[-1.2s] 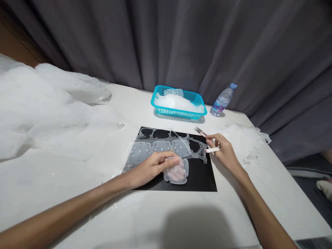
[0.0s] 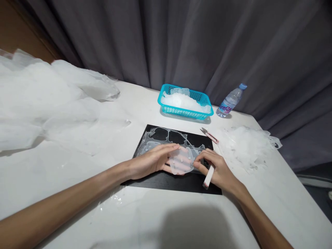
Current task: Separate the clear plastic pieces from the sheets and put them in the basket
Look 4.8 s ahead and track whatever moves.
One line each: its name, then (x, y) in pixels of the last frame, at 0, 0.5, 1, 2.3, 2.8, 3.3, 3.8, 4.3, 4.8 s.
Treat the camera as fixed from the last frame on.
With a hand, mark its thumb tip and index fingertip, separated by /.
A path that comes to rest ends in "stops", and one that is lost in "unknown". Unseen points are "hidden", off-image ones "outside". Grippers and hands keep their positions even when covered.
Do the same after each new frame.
white flat stick tool: (209, 176) (209, 178) (209, 178) (208, 179) (211, 176) (204, 166) stops
clear plastic piece: (181, 160) (182, 161) (182, 161) (182, 163) (183, 160) (176, 146) (174, 143) (173, 142) (170, 142)
left hand: (181, 147)/(191, 153) (183, 149)/(192, 153) (181, 149)/(191, 152) (182, 151)/(190, 154) (183, 157)/(189, 151) (175, 140)/(183, 137) (172, 135)/(181, 134) (171, 134)/(180, 133) (168, 131)/(178, 133)
right hand: (194, 163)/(197, 167) (193, 164)/(196, 169) (194, 163)/(197, 169) (192, 164)/(196, 170) (195, 162)/(197, 169) (200, 153)/(202, 157) stops

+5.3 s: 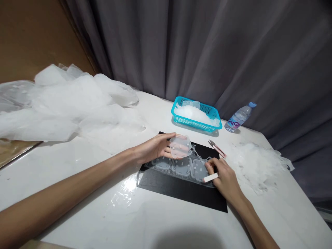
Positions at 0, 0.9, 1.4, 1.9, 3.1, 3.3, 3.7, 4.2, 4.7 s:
white flat stick tool: (211, 178) (211, 178) (211, 178) (208, 177) (231, 174) (232, 180) (229, 183) (227, 184) (226, 190)
left hand: (178, 133)/(187, 140) (173, 126)/(185, 135) (173, 125)/(186, 135) (184, 146)/(185, 144) (192, 196)/(200, 173) (192, 199)/(201, 175) (195, 201)/(201, 174) (195, 198)/(202, 175) (194, 196)/(202, 174)
right hand: (207, 164)/(208, 168) (206, 165)/(209, 170) (206, 165)/(208, 169) (205, 164)/(208, 169) (211, 165)/(211, 168) (209, 171)/(208, 170) (208, 175)/(207, 177) (207, 175)/(204, 177) (208, 177)/(204, 178)

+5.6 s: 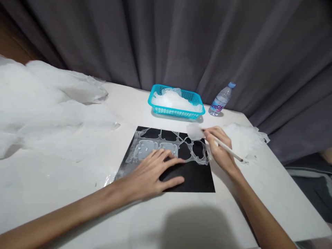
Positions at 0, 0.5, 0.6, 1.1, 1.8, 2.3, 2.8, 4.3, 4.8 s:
white flat stick tool: (226, 147) (223, 162) (211, 167) (200, 170) (199, 174) (207, 159) (211, 167) (200, 169) (202, 166)
clear plastic cutout sheet: (167, 142) (167, 142) (167, 142) (161, 146) (159, 151) (161, 147) (167, 146) (162, 148) (162, 148)
clear plastic piece: (195, 131) (177, 158) (176, 160) (173, 168) (179, 179) (164, 168) (162, 158) hidden hidden
left hand: (182, 179)/(184, 162) (176, 158)/(177, 157) (175, 159)/(177, 155) (180, 159)/(177, 164) (177, 185)/(184, 190) (173, 153)/(172, 163) (168, 144)/(173, 150) unknown
right hand: (209, 132)/(204, 133) (207, 143)/(192, 145) (197, 150)/(188, 139) (184, 152)/(186, 165) (182, 157)/(185, 167) (199, 142)/(197, 150) (202, 146)/(194, 144) (187, 150)/(182, 146) (190, 148)/(184, 144)

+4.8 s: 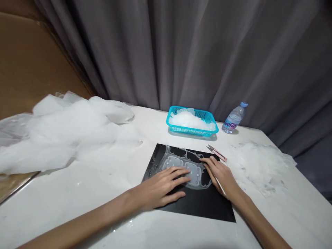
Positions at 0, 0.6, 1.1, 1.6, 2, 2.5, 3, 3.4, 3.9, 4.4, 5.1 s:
white flat stick tool: (220, 185) (224, 186) (223, 193) (218, 202) (221, 205) (221, 188) (211, 198) (223, 192) (205, 189) (212, 194) (215, 173)
clear plastic cutout sheet: (182, 165) (182, 165) (182, 165) (182, 165) (182, 165) (186, 163) (190, 164) (190, 164) (190, 164) (190, 168) (198, 164)
clear plastic piece: (192, 174) (192, 174) (192, 174) (192, 174) (192, 174) (195, 164) (178, 172) (180, 178) (179, 189) (181, 195) (173, 180)
left hand: (184, 197)/(194, 181) (185, 198)/(195, 185) (186, 198)/(197, 186) (186, 198)/(196, 184) (186, 199)/(196, 183) (186, 198)/(195, 183) (181, 163)/(181, 173) (185, 176)/(183, 178) (186, 179)/(183, 180) (192, 184)/(188, 186) (180, 166)/(178, 173)
right hand: (206, 165)/(200, 160) (203, 177)/(203, 177) (201, 186)/(201, 187) (198, 185)/(198, 187) (199, 186)/(200, 189) (210, 162)/(204, 160) (191, 186)/(181, 178) (207, 167)/(196, 165) (193, 177)/(193, 180) (195, 180)/(194, 186) (215, 159)/(212, 155)

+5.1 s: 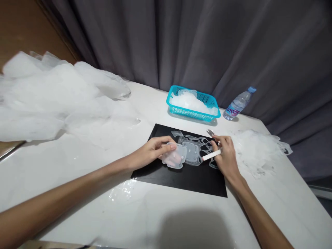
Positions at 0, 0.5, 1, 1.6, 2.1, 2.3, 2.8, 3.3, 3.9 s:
white flat stick tool: (211, 155) (197, 179) (201, 179) (192, 176) (191, 173) (195, 173) (218, 165) (213, 167) (211, 167)
clear plastic piece: (174, 156) (171, 150) (170, 147) (171, 141) hidden hidden hidden hidden hidden
left hand: (179, 146)/(175, 153) (174, 139)/(173, 142) (173, 140)/(172, 140) (175, 139)/(176, 131) (190, 98)/(188, 85) (178, 131)/(181, 124) (179, 184)/(189, 159) (181, 184)/(187, 160) (184, 181)/(188, 161)
right hand: (212, 142)/(210, 138) (191, 163)/(189, 162) (193, 165)/(195, 169) (191, 160)/(188, 155) (190, 159)/(188, 154) (193, 156)/(188, 152) (198, 151)/(197, 154) (193, 160)/(192, 163) (191, 159)/(189, 162)

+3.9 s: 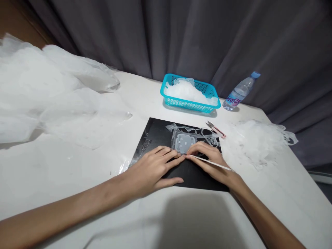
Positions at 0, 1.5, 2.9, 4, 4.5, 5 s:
white flat stick tool: (212, 163) (214, 170) (206, 150) (195, 154) (194, 147) (206, 155)
clear plastic cutout sheet: (193, 137) (193, 137) (201, 144) hidden hidden hidden
clear plastic piece: (185, 143) (173, 144) (158, 150) (159, 146) (139, 147) (118, 148)
left hand: (183, 180)/(187, 157) (176, 138)/(181, 154) (166, 135)/(172, 141) (163, 130)/(172, 135) unknown
right hand: (189, 156)/(188, 159) (186, 156)/(180, 151) (207, 136)/(205, 138) (195, 137)/(195, 141) (200, 130)/(196, 137) (211, 142)/(205, 152)

